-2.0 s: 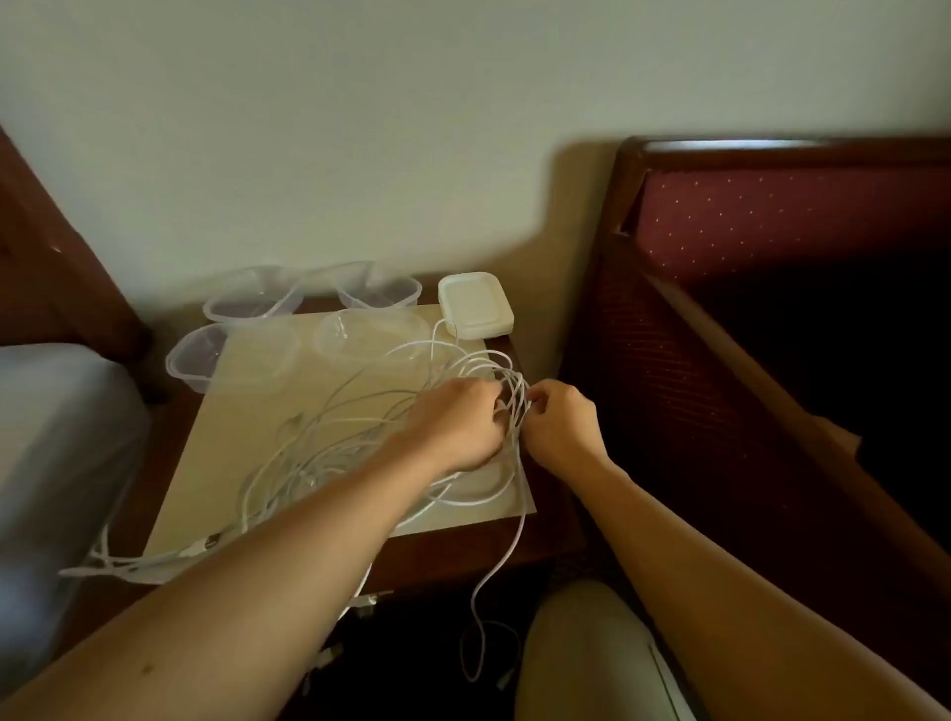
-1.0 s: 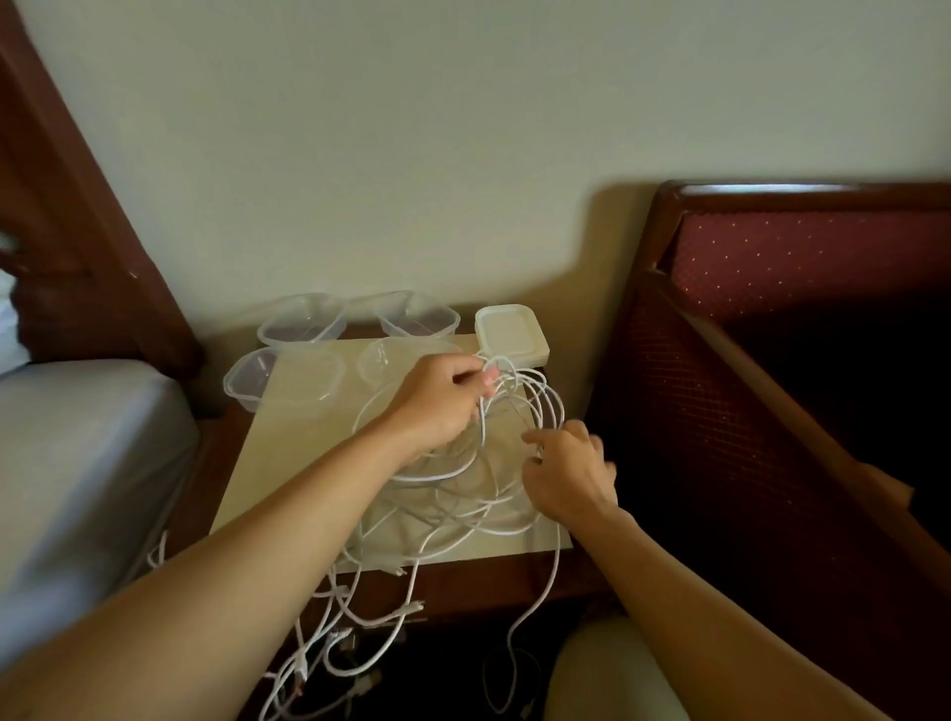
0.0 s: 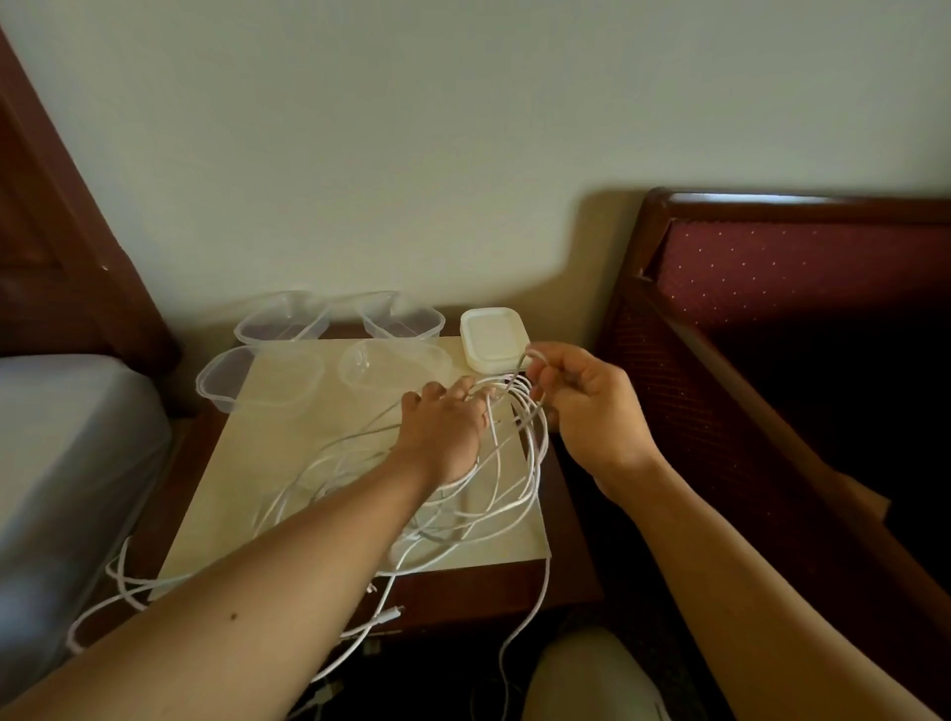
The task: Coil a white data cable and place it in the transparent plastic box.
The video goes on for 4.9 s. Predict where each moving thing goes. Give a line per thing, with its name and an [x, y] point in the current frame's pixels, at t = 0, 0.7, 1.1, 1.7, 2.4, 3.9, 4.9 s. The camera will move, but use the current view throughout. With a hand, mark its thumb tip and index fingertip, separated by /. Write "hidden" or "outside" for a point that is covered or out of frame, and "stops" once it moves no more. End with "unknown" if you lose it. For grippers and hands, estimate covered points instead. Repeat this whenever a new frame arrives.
white data cable: [528, 361] [572, 301] [526, 281] [584, 224] [564, 290] [527, 294] [383, 394]
tangled bunch of white cables: [438, 491] [441, 496] [424, 500] [457, 498] [437, 504] [387, 536] [387, 536]
left hand: [471, 420]/[486, 393] [511, 364]/[498, 398] [509, 268]/[519, 284] [467, 426]/[465, 450] [453, 373]/[446, 411] [397, 449]/[383, 401] [362, 429]/[374, 398]
right hand: [549, 370]/[524, 362] [588, 317]/[568, 319] [475, 380]/[474, 364] [548, 245]/[520, 267] [537, 281]/[529, 333] [496, 268]/[459, 283] [375, 413]/[387, 446]

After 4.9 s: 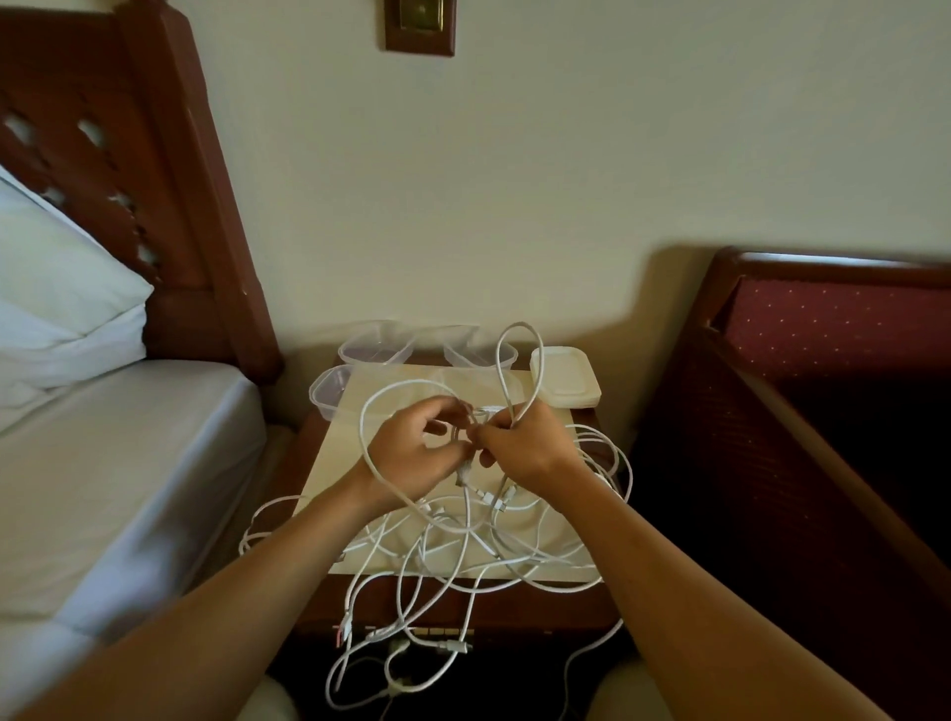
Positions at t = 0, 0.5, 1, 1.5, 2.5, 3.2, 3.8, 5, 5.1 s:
white data cable: [483, 413] [488, 426] [526, 384] [527, 320] [589, 357] [577, 420] [507, 570] [498, 602] [508, 607]
left hand: [463, 442]/[475, 417] [485, 477]/[477, 444] [464, 476]/[447, 433] [435, 453]/[450, 421] [507, 422]/[509, 417] [514, 513]/[518, 527] [465, 620]/[471, 683] [446, 600]/[464, 561] [468, 615]/[498, 556]
right hand: [475, 429]/[483, 458] [495, 425]/[489, 428] [525, 386]/[517, 401] [494, 325]/[494, 352] [580, 348]/[582, 377] [556, 408]/[553, 428] [505, 498]/[489, 565] [515, 611]/[496, 576] [512, 609]/[495, 574]

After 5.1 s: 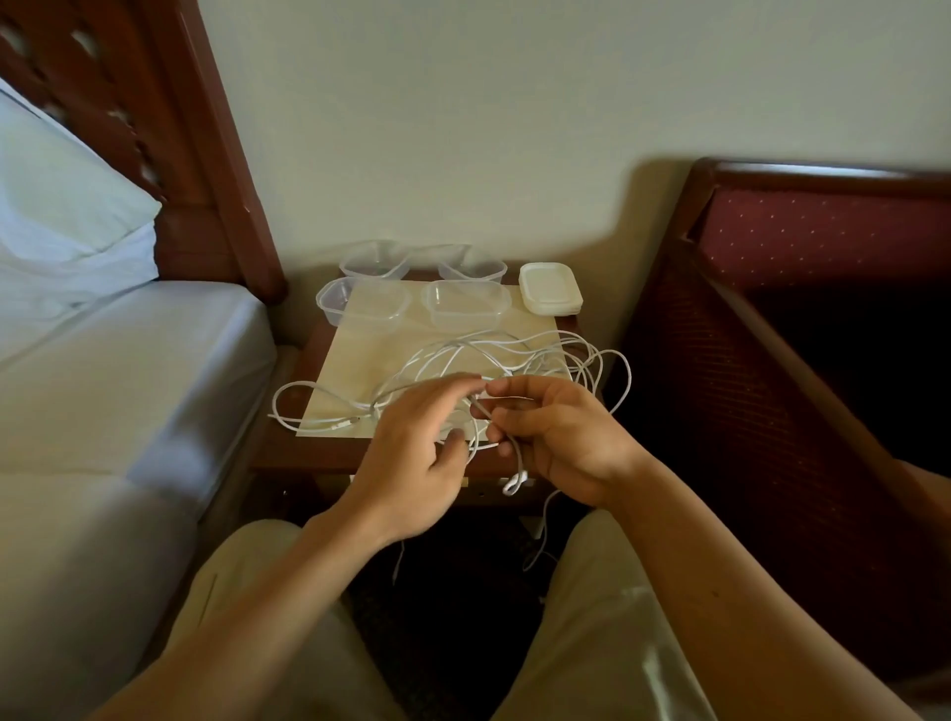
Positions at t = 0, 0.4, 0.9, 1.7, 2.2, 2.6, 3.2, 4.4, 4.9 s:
white data cable: [490, 419] [483, 431] [519, 468] [499, 489] [487, 508] [517, 467] [500, 492] [489, 517] [537, 451]
left hand: [460, 425]/[483, 383] [459, 383]/[478, 371] [494, 476]/[514, 488] [470, 465]/[472, 471] [471, 433]/[477, 452] [485, 489]/[499, 459] [488, 502]/[478, 535] [479, 433]/[492, 451] [520, 514]/[538, 504]
right hand: [493, 420]/[480, 398] [486, 413]/[463, 450] [530, 386]/[479, 392] [494, 440]/[484, 514] [489, 435]/[455, 490] [569, 377]/[548, 398] [508, 442]/[498, 471] [478, 452]/[457, 487] [552, 386]/[509, 406]

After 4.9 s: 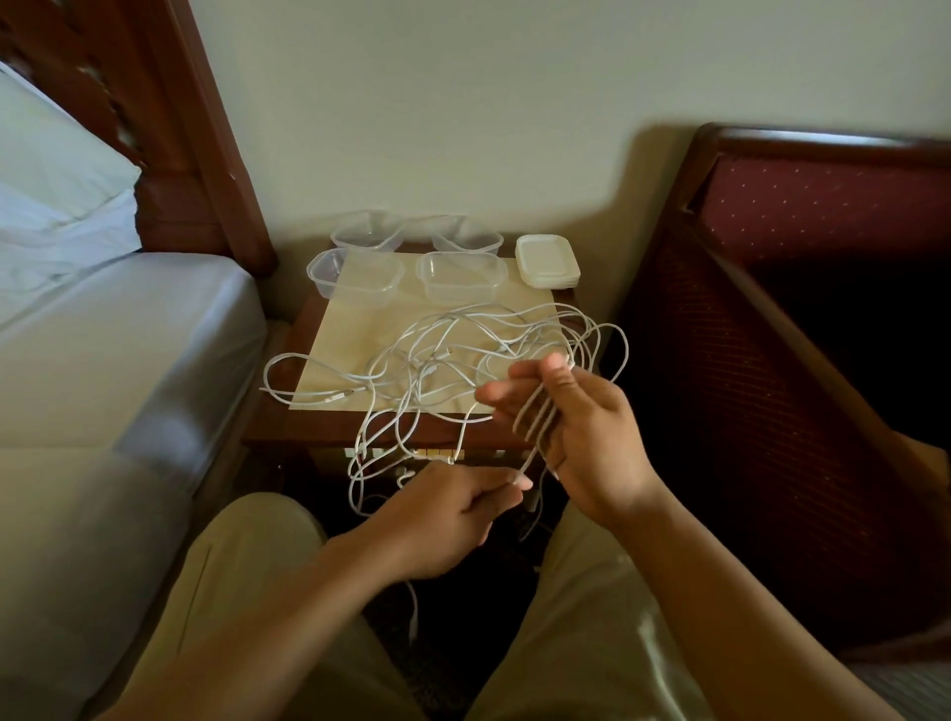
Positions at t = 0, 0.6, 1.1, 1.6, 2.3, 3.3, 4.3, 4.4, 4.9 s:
white data cable: [535, 421] [511, 474] [508, 465] [508, 447] [485, 460] [468, 472] [474, 459] [478, 458] [482, 457]
left hand: [517, 484]/[536, 474] [479, 426]/[490, 429] [484, 458]/[487, 491] [490, 497]/[490, 515] [457, 423]/[455, 434] [459, 400]/[446, 408] [459, 401]/[449, 409] [459, 399]/[449, 411] [466, 406]/[452, 422]
right hand: [552, 354]/[507, 375] [499, 420]/[482, 485] [534, 381]/[513, 410] [521, 385]/[491, 411] [484, 400]/[462, 478] [475, 406]/[453, 452] [469, 441]/[487, 421] [464, 437]/[489, 416] [496, 439]/[490, 448]

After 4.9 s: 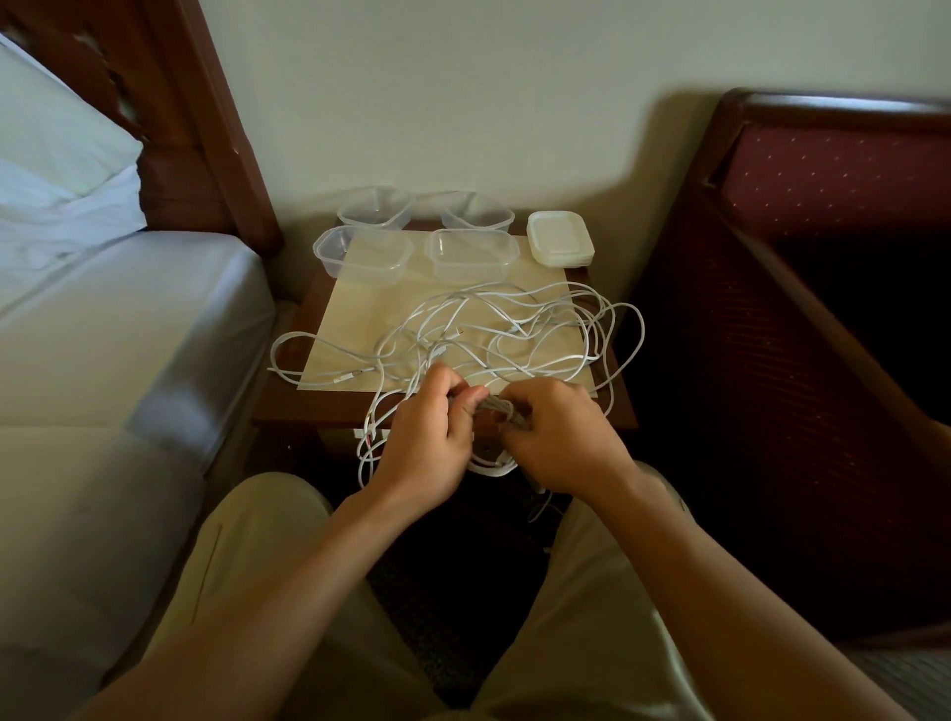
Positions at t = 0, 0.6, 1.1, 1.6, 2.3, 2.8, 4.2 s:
white data cable: [493, 439] [496, 443] [484, 440] [500, 458] [493, 441] [503, 451] [468, 435]
left hand: [477, 387]/[463, 403] [483, 394]/[479, 412] [468, 383]/[468, 407] [491, 402]/[490, 424] [479, 391]/[478, 411] [495, 402]/[489, 420] [452, 383]/[444, 398]
right hand: [508, 420]/[502, 430] [489, 426]/[508, 422] [496, 445]/[504, 431] [494, 461]/[506, 442] [486, 421]/[507, 430] [508, 433]/[521, 435] [484, 425]/[471, 429]

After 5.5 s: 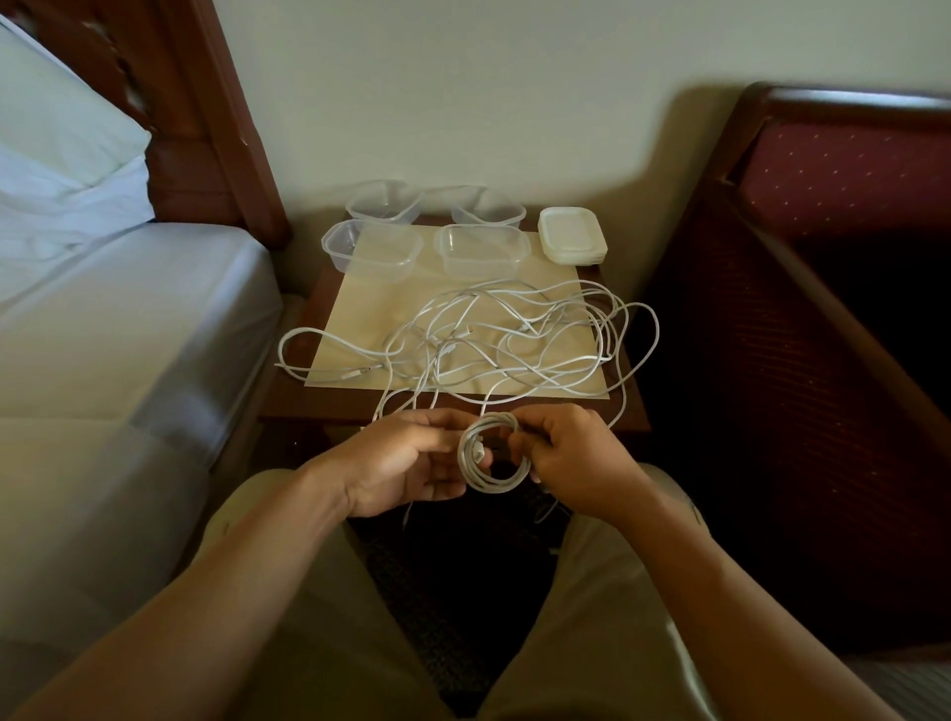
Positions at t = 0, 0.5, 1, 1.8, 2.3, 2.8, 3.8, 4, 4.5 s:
white data cable: [493, 453] [494, 459] [495, 433] [503, 431] [500, 446] [504, 450] [491, 425] [495, 425] [492, 375]
left hand: [472, 439]/[487, 434] [473, 442]/[485, 437] [458, 437]/[480, 386] [434, 415]/[457, 410] [470, 404]/[473, 418] [484, 413]/[475, 420] [472, 392]/[473, 387] [477, 389]/[478, 383] [476, 344]/[476, 337]
right hand: [519, 436]/[505, 449] [511, 438]/[502, 453] [511, 420]/[504, 434] [522, 415]/[512, 421] [521, 422]/[500, 404] [520, 427]/[509, 424] [537, 443]/[511, 426] [538, 447]/[511, 435] [514, 360]/[511, 365]

